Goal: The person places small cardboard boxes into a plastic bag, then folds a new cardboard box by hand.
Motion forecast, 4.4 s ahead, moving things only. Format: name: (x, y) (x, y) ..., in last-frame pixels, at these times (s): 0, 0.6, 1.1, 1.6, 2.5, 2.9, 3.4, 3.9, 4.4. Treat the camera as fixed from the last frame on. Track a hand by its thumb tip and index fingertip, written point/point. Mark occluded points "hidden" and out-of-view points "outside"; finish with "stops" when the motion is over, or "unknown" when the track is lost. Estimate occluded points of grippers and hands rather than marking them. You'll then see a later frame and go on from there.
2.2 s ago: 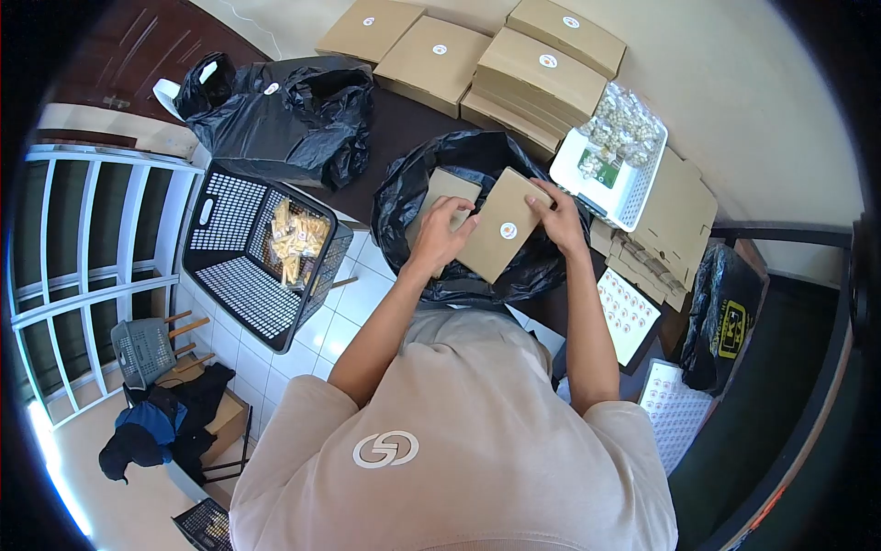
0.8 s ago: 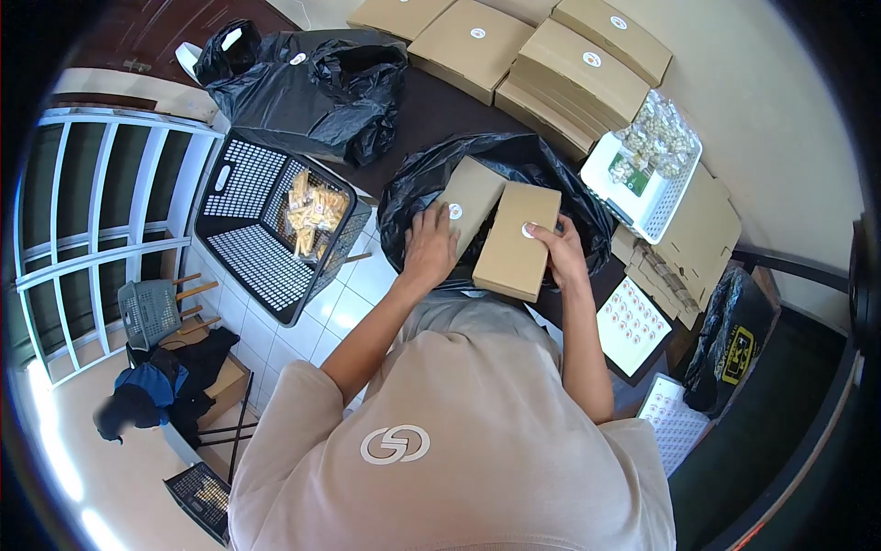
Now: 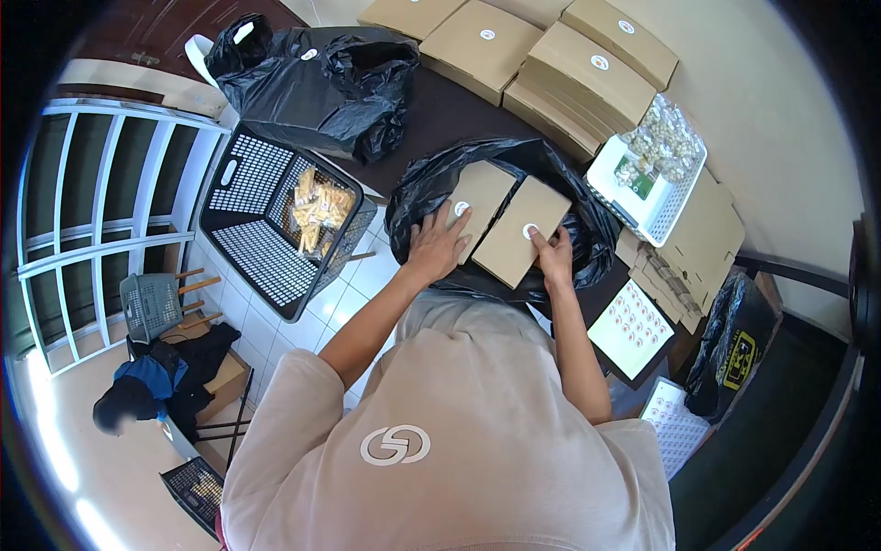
small cardboard box with round sticker: (472, 207) (471, 209) (480, 186) (474, 182) (473, 187) (467, 188) (473, 185) (479, 181) (481, 181)
small cardboard box with round sticker: (522, 231) (512, 235) (517, 217) (524, 209) (510, 235) (504, 237) (521, 224) (524, 208) (515, 192)
black plastic bag: (500, 220) (500, 220) (500, 220) (517, 216) (524, 218) (519, 214) (532, 199) (523, 197) (523, 197)
left hand: (467, 242)/(468, 210) (467, 227)/(446, 193) (471, 210)/(449, 167) (508, 262)/(522, 216) (533, 236)/(543, 193) (536, 234)/(531, 186) (547, 214)/(542, 167) (501, 214)/(493, 172) (499, 196)/(496, 169)
right hand: (533, 228)/(550, 224) (520, 237)/(542, 233) (523, 258)/(541, 242) (534, 294)/(531, 285) (573, 208)/(583, 193) (574, 164)/(571, 160) (583, 136)/(583, 126) (521, 234)/(531, 206) (633, 104)/(640, 126)

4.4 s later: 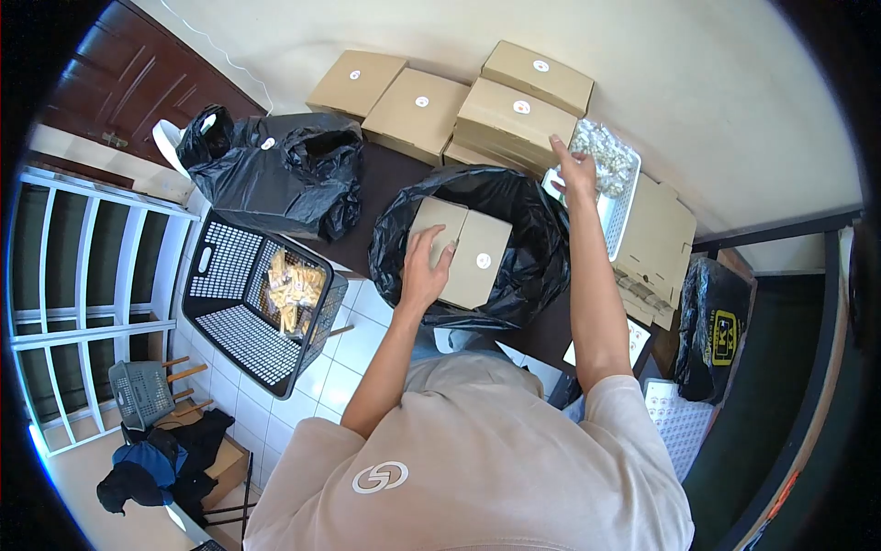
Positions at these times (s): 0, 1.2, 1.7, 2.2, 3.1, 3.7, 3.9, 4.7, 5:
small cardboard box with round sticker: (516, 117) (518, 241) (503, 273) (480, 284) (405, 235) (400, 234) (400, 234) (400, 234) (411, 235)
small cardboard box with round sticker: (538, 74) (538, 74) (538, 74) (538, 74) (538, 74) (533, 73) (547, 81) (431, 232) (484, 237)
black plastic bag: (471, 247) (471, 247) (471, 247) (471, 247) (454, 239) stops
left hand: (451, 251)/(445, 228) (506, 219)/(497, 206) (491, 253)/(481, 245) (434, 253)/(432, 258) (367, 254)/(358, 241) (356, 240)/(350, 226) (341, 230)/(338, 219) (479, 208)/(492, 196) (448, 215)/(441, 194)
right hand: (557, 138)/(568, 156) (510, 237)/(562, 194) (520, 255)/(536, 236) (516, 259)/(522, 244) (451, 213)/(462, 200) (578, 97)/(584, 117) (599, 103)/(598, 114) (503, 270)/(526, 231) (525, 250)/(552, 249)

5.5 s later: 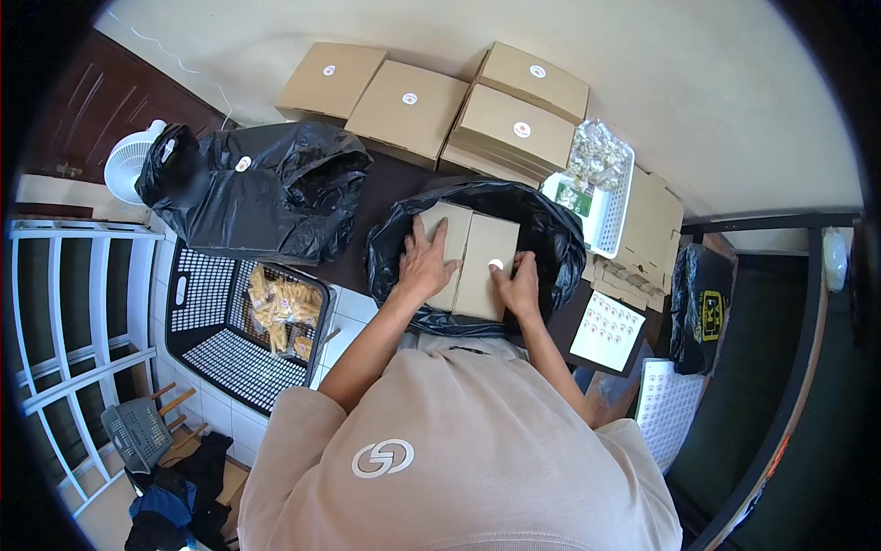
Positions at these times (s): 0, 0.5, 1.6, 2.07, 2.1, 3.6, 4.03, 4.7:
small cardboard box with round sticker: (516, 129) (516, 129) (498, 265) (485, 260) (484, 262) (491, 288) stops
small cardboard box with round sticker: hidden hidden (504, 137) (504, 137) (504, 137) (425, 198) (428, 252) (441, 253)
left hand: (457, 265)/(443, 220) (453, 269)/(441, 225) (394, 265)/(370, 234) (446, 290)/(437, 269) (450, 296)/(441, 275) (428, 209)/(397, 183) (426, 252)/(406, 218) (435, 248)/(410, 229)
right hand: (493, 268)/(518, 259) (560, 151)/(578, 162) (549, 244)/(550, 230) (509, 220)/(506, 206) (509, 219)/(505, 205) (455, 265)/(451, 258) (563, 211)/(557, 214) (577, 96)/(579, 117)

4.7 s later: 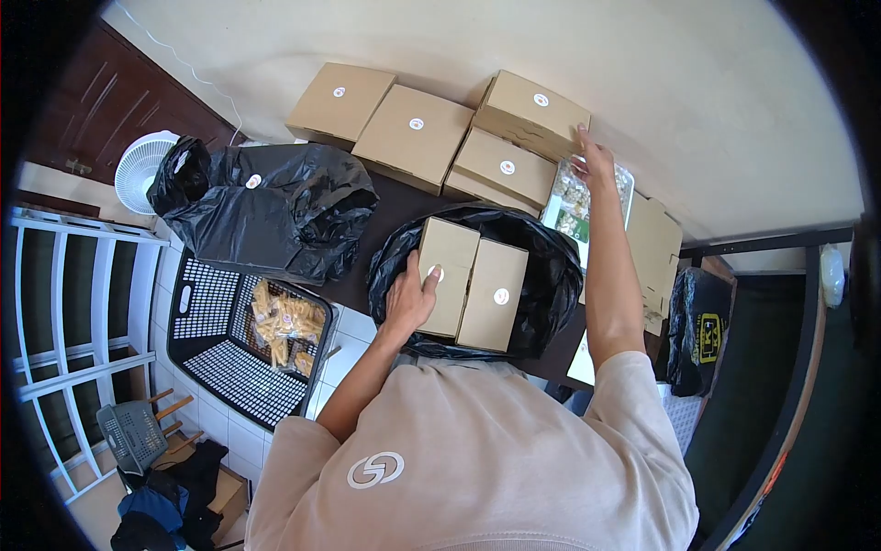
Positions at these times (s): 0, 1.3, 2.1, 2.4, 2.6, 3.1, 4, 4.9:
small cardboard box with round sticker: (443, 277) (438, 306) (438, 306) (438, 306) (438, 306) (438, 306) (438, 306) hidden
small cardboard box with round sticker: (538, 109) (485, 257) (479, 255) stops
small cardboard box with round sticker: hidden (530, 117) (530, 117) (530, 117) (530, 117) (530, 117) (573, 120) (455, 307)
left hand: (437, 272)/(414, 253) (452, 260)/(434, 225) (432, 268)/(411, 251) (429, 264)/(414, 251) (425, 258)/(414, 251) (438, 298)/(416, 257) (391, 279)/(384, 258) (416, 208)/(398, 205)
right hand: (579, 124)/(580, 144) (503, 257)/(537, 233) (516, 278)/(527, 278) (510, 280)/(512, 277) (512, 279)/(511, 277) (519, 275)/(532, 302) (628, 141)/(624, 138) (421, 294)/(419, 280)

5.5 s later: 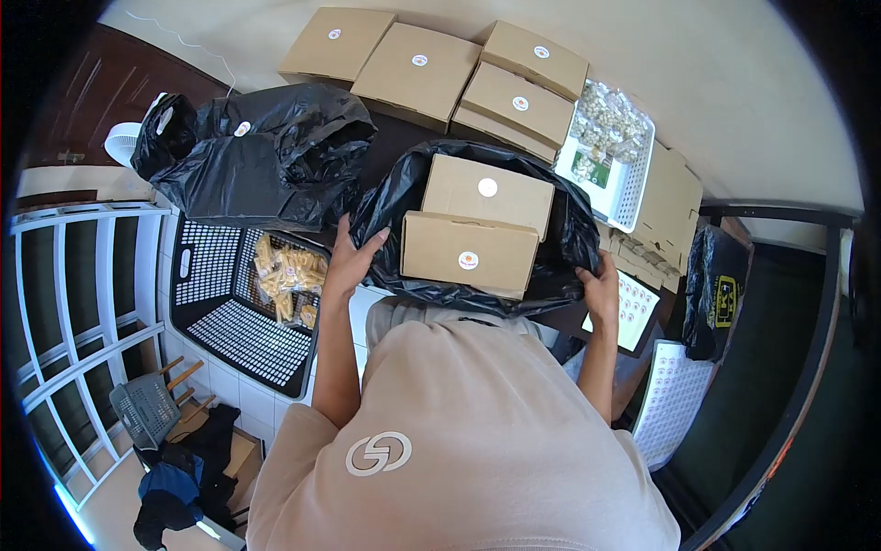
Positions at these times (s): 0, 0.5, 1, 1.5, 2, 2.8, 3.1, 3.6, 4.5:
small cardboard box with round sticker: (489, 194) (489, 194) (489, 194) (496, 195) (542, 203) stops
small cardboard box with round sticker: (468, 253) (472, 253) (484, 263) (489, 260) (513, 262) stops
small cardboard box with round sticker: (537, 58) (537, 58) (537, 58) (537, 58) (537, 58) (536, 59) (538, 60) (539, 61) (502, 155)
left hand: (385, 232)/(356, 212) (434, 245)/(414, 201) (454, 250)/(428, 197) (447, 236)/(426, 190) (519, 254)/(521, 208) (524, 248)/(520, 209) (498, 219)/(495, 189) (458, 194)/(460, 172) (410, 148)/(409, 129)
right hand: (576, 269)/(588, 251) (534, 253)/(555, 229) (533, 261)/(562, 234) (520, 236)/(549, 213) (581, 100)/(583, 109) (566, 83)/(575, 96) (572, 84)/(577, 95) (584, 89)/(582, 92) (578, 123)/(568, 104)

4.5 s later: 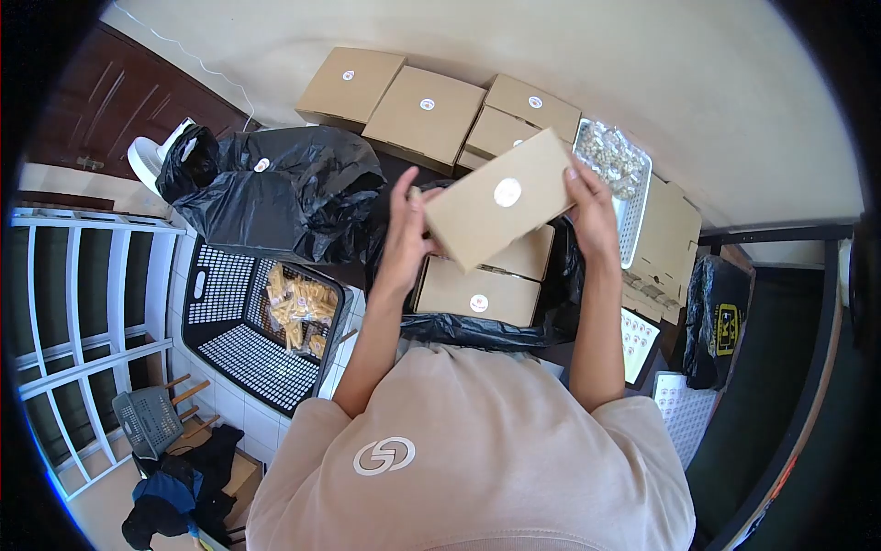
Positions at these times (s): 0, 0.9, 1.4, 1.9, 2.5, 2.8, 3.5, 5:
small cardboard box with round sticker: (500, 200) (470, 261) (461, 270) stops
small cardboard box with round sticker: (501, 135) (501, 135) (501, 135) (501, 135) (514, 144) (519, 148) (508, 151) (519, 271)
left hand: (415, 195)/(414, 176) (467, 263)/(450, 219) (452, 274)/(433, 238) (439, 267)/(423, 239) (448, 269)/(430, 237) (441, 266)/(419, 233) (437, 258)/(419, 224) (459, 276)/(434, 225)
right hand: (569, 167)/(561, 149) (465, 251)/(519, 196) (472, 248)/(497, 206) (536, 179)/(548, 174) (532, 161)/(564, 175) (541, 167)/(571, 175) (534, 189)/(548, 151) (547, 259)/(561, 240)

